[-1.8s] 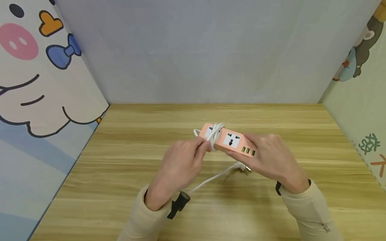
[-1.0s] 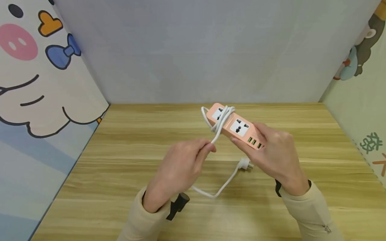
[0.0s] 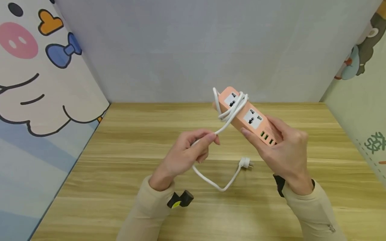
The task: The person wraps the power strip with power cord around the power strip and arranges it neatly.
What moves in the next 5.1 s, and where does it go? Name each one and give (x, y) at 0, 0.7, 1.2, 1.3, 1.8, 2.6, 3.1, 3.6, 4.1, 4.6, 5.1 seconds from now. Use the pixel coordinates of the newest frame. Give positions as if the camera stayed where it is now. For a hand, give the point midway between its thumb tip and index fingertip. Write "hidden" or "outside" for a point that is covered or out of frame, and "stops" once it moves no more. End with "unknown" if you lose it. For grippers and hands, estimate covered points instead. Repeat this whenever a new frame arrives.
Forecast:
pink power strip with white cord: (249, 117) (270, 108) (261, 113) (257, 115) (247, 127) (240, 138) (233, 152) (229, 163) (231, 168) (232, 163) (232, 154)
left hand: (213, 140) (203, 133) (201, 134) (198, 133) (197, 133) (196, 133) (197, 137) (199, 140) (200, 141) (199, 143) (206, 144)
right hand: (245, 126) (264, 118) (256, 123) (254, 126) (246, 135) (238, 145) (234, 156) (230, 168) (234, 175) (234, 170) (234, 161)

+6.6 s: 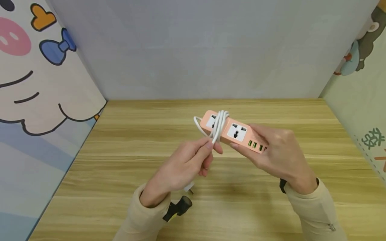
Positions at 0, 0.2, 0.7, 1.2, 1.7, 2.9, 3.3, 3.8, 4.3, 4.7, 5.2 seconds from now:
pink power strip with white cord: (235, 133) (236, 130) (249, 120) (252, 115) (268, 108) (247, 133) (242, 149) (233, 170) (226, 183) (218, 188) (216, 185)
left hand: (214, 146) (215, 147) (217, 155) (216, 155) (216, 154) (201, 146) (197, 151) (203, 156) (208, 158) (210, 159) (205, 156)
right hand: (234, 140) (237, 139) (248, 126) (252, 122) (265, 117) (246, 139) (240, 153) (231, 171) (227, 186) (222, 192) (220, 190)

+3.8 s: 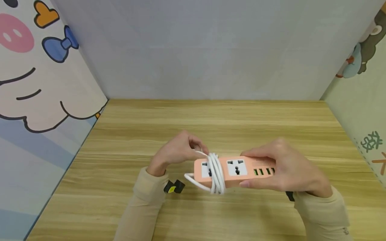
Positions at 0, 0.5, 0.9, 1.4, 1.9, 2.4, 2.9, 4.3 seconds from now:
pink power strip with white cord: (235, 170) (228, 184) (219, 188) (217, 186) (218, 177) (221, 169) (226, 163) (220, 157)
left hand: (205, 156) (210, 158) (211, 159) (206, 156) (208, 154) (216, 166) (219, 175) (208, 141)
right hand: (234, 171) (229, 186) (224, 193) (222, 190) (221, 182) (222, 175) (224, 168) (216, 157)

